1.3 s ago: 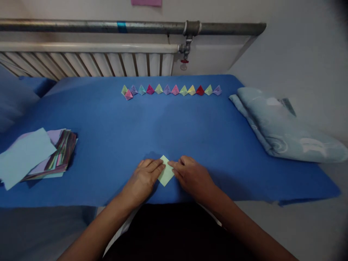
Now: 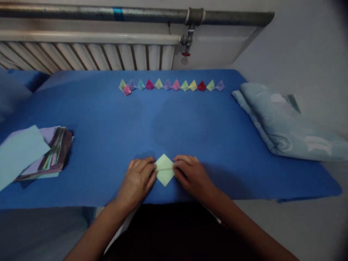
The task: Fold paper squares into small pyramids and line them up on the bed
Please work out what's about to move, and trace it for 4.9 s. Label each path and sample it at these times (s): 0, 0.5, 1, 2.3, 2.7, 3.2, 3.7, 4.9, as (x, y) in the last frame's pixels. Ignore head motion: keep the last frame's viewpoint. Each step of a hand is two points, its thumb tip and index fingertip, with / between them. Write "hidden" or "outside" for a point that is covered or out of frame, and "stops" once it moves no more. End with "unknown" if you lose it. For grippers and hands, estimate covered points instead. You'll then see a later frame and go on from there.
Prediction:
left hand: (155, 170)/(157, 167) (154, 165)/(154, 167) (153, 164)/(153, 167) (157, 179)/(159, 169) (159, 176)/(160, 169) (156, 170)/(159, 170) (154, 169)/(156, 167) (155, 163)/(153, 165)
right hand: (175, 167)/(172, 168) (175, 164)/(175, 169) (176, 164)/(176, 168) (171, 175)/(166, 175) (172, 174)/(167, 173) (164, 175)/(162, 173) (165, 168)/(164, 170) (165, 164)/(166, 166)

